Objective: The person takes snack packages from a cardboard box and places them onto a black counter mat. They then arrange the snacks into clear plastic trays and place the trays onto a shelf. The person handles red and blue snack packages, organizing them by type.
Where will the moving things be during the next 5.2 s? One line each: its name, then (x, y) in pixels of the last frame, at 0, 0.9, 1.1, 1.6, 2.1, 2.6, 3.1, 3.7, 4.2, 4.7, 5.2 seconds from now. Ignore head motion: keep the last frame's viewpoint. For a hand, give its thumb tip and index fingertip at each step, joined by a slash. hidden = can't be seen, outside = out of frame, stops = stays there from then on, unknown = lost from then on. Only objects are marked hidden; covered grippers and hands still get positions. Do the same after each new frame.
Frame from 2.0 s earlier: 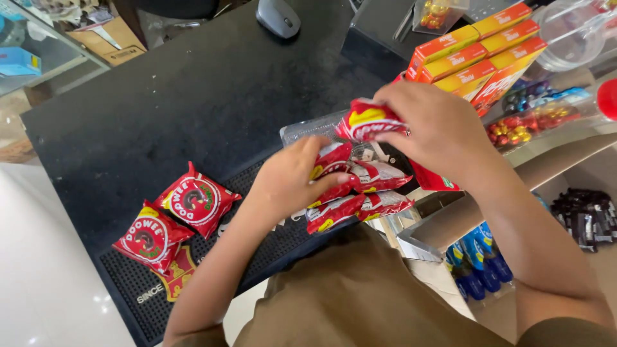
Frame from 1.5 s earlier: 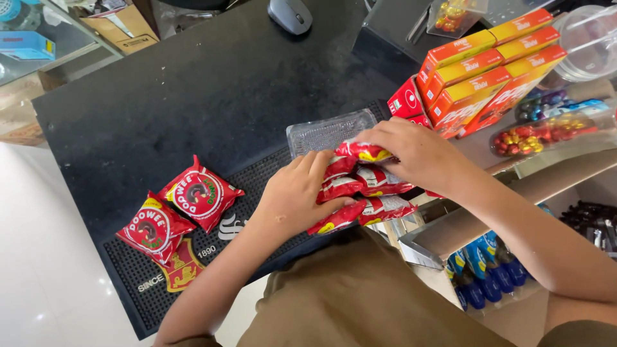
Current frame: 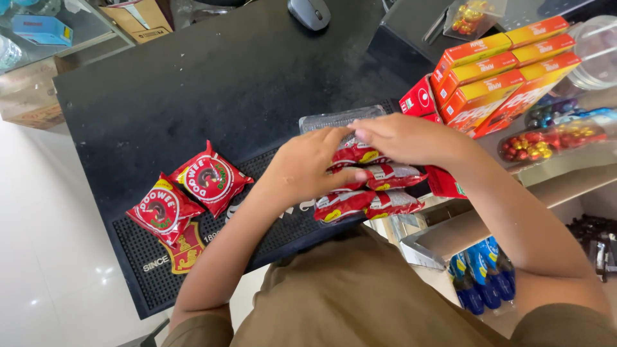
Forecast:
red Doowee snack pack: (164, 209) (148, 221) (155, 226) (172, 234) (195, 226) (317, 109) (335, 121) (343, 127) (344, 122) (345, 117) (322, 121)
red Doowee snack pack: (210, 179) (193, 190) (199, 185) (233, 196) (287, 217) (373, 131) (372, 135) (361, 133) (368, 132) (359, 124) (375, 122)
red Doowee snack pack: (371, 152) (380, 165) stops
left hand: (365, 183)/(350, 128) (145, 239)/(113, 224) (162, 240)/(116, 222) (181, 238)/(144, 225) (209, 241)/(184, 208) (329, 125)/(304, 98) (336, 136)/(320, 109) (322, 141)/(331, 125) (338, 143)/(342, 129) (346, 132)/(339, 114) (360, 168)/(333, 127)
right hand: (359, 139)/(352, 130) (214, 252)/(190, 215) (203, 225)/(180, 187) (227, 214)/(226, 169) (300, 239)/(290, 209) (388, 142)/(387, 117) (383, 147)/(364, 125) (365, 145)/(362, 129) (371, 146)/(360, 123) (359, 135)/(358, 108) (379, 159)/(382, 119)

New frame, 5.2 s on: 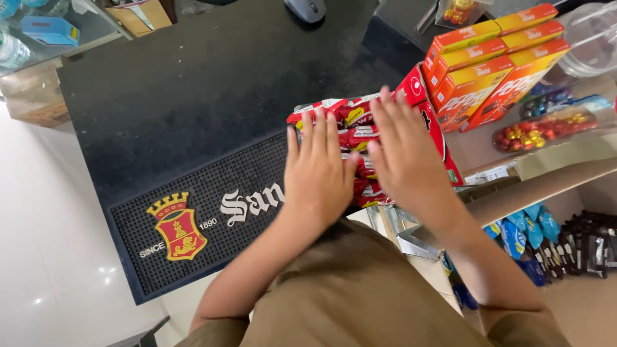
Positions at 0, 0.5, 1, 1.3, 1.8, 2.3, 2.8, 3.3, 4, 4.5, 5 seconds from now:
clear plastic tray: (357, 159) (357, 159) (357, 181) (353, 189) (355, 286) outside outside outside outside outside outside
red Doowee snack pack: (313, 112) (313, 112) (322, 129) (322, 132) (353, 211) outside outside outside outside outside hidden
red Doowee snack pack: (359, 109) (359, 109) (377, 129) (377, 137) (407, 251) outside outside outside outside outside hidden
red Doowee snack pack: (362, 137) (362, 137) (385, 161) (380, 171) (394, 289) outside outside outside outside hidden hidden
left hand: (354, 152)/(328, 113) (348, 162)/(343, 126) (306, 202)/(308, 185) (314, 212)/(301, 187) outside/(323, 271) outside outside outside outside outside outside
right hand: (371, 142)/(373, 104) (391, 148)/(387, 116) (390, 221)/(410, 161) (388, 231)/(409, 175) (366, 340)/(415, 305) outside outside outside outside outside outside

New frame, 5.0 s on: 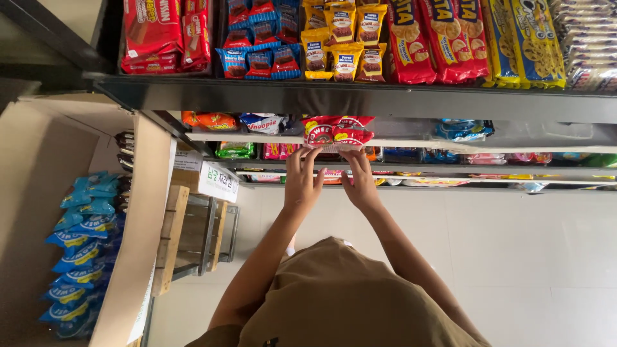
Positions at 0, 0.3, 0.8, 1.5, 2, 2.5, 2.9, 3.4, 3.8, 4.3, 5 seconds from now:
clear plastic tray: (335, 138) (341, 134) (342, 135) (326, 153) (326, 153) (326, 153) (326, 153) (326, 153) (326, 153) hidden hidden
clear plastic tray: hidden hidden hidden hidden hidden (406, 173) (393, 173) (324, 220) (128, 299) outside outside
blue Whatta Tops snack pack: hidden hidden hidden hidden hidden (390, 157) (385, 155) (309, 203) (81, 293) outside outside
blue Whatta Tops snack pack: hidden hidden hidden hidden hidden (410, 155) (410, 153) (336, 200) (119, 261) outside outside
left hand: (325, 170)/(317, 146) (324, 168)/(322, 141) (322, 162)/(319, 137) (359, 191)/(362, 175) (403, 172)/(399, 156) (395, 183)/(402, 180) (380, 210)/(391, 204) (309, 265)/(305, 252) outside/(52, 322) outside outside
right hand: (344, 173)/(343, 151) (352, 171)/(350, 149) (349, 167)/(352, 143) (385, 180)/(379, 171) (436, 211)/(433, 202) (423, 206)/(415, 197) (410, 188)/(418, 169) (344, 240)/(350, 209) (178, 291)/(171, 244) outside outside

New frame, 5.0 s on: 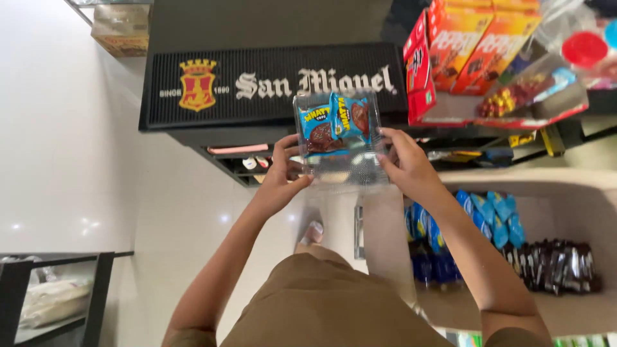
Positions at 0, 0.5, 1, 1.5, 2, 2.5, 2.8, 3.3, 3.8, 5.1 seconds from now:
clear plastic tray: (341, 141) (343, 96) (339, 95) (336, 101) (334, 126) (321, 116) (312, 122) (332, 131) (332, 128) (333, 120)
blue Whatta Tops snack pack: (319, 128) (324, 75) (320, 84) (317, 78) (318, 94) (317, 68) (319, 67) (327, 72) (324, 71) (342, 82)
blue Whatta Tops snack pack: (350, 116) (348, 63) (343, 72) (340, 69) (335, 83) (340, 80) (345, 86) (345, 86) (341, 80) (374, 85)
left hand: (312, 177)/(298, 137) (315, 111)/(309, 80) (310, 96)/(308, 75) (305, 83)/(303, 63) (314, 113)/(310, 75) (308, 77)/(317, 44) (313, 78)/(326, 43) (320, 85)/(328, 51) (319, 88)/(334, 46) (461, 290)/(483, 275)
right hand: (379, 158)/(380, 131) (359, 66)/(377, 23) outside (342, 0)/outside (343, 87)/(331, 69) (334, 88)/(341, 60) (336, 93)/(349, 72) (336, 90)/(350, 64) (331, 95)/(340, 53) (474, 305)/(484, 301)

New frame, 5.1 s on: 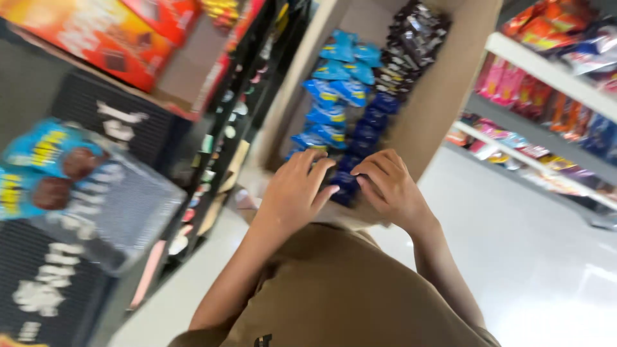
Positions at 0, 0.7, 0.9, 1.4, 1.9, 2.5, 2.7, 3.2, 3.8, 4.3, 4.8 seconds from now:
blue Whatta Tops snack pack: hidden hidden hidden hidden (377, 70) (267, 257) (217, 305) (93, 322) (27, 261) (13, 268) (13, 268)
blue Whatta Tops snack pack: hidden hidden hidden hidden (377, 68) (283, 197) (218, 232) (93, 275) (31, 237) (33, 217) (33, 217)
left hand: (335, 188)/(330, 161) (364, 155)/(345, 137) (359, 146)/(340, 135) (361, 101)/(336, 96) (389, 88)/(355, 60) (274, 252)/(254, 254) (206, 305)/(201, 306) (104, 319)/(62, 337) (29, 256)/outside (105, 284)/(76, 280) (251, 208)/(244, 198)
right hand: (358, 180)/(357, 172) (397, 133)/(395, 119) (397, 79)/(388, 59) (362, 79)/(343, 41) (394, 76)/(357, 68) (298, 200)/(248, 178) (228, 235)/(187, 206) (105, 269)/(65, 274) (40, 229)/(7, 232) (123, 269)/(95, 268) (293, 180)/(278, 177)

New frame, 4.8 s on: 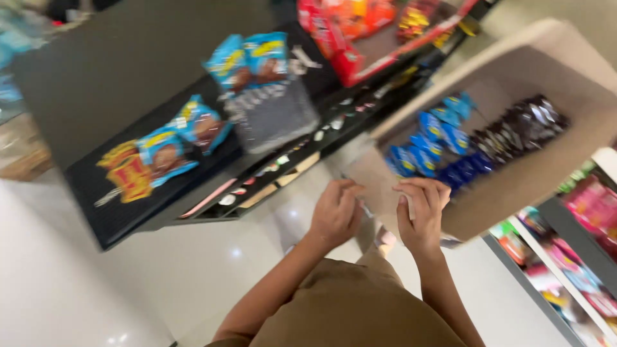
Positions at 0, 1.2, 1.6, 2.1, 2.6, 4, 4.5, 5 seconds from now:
blue Whatta Tops snack pack: hidden hidden hidden (464, 140) (213, 204) (211, 122) (201, 108) (154, 141)
blue Whatta Tops snack pack: hidden (428, 131) (438, 137) (480, 142) (267, 176) (284, 80) (276, 96) (184, 133)
left hand: (361, 203)/(364, 190) (447, 134)/(438, 130) (446, 144)/(437, 138) (485, 170)/(470, 116) (241, 207)/(193, 212) (223, 126)/(191, 97) (213, 105)/(182, 89) (163, 140)/(121, 123)
right hand: (403, 200)/(396, 190) (422, 143)/(423, 112) (447, 151)/(435, 124) (506, 151)/(451, 124) (268, 185)/(258, 156) (290, 88)/(276, 68) (285, 90)/(274, 79) (184, 120)/(171, 111)

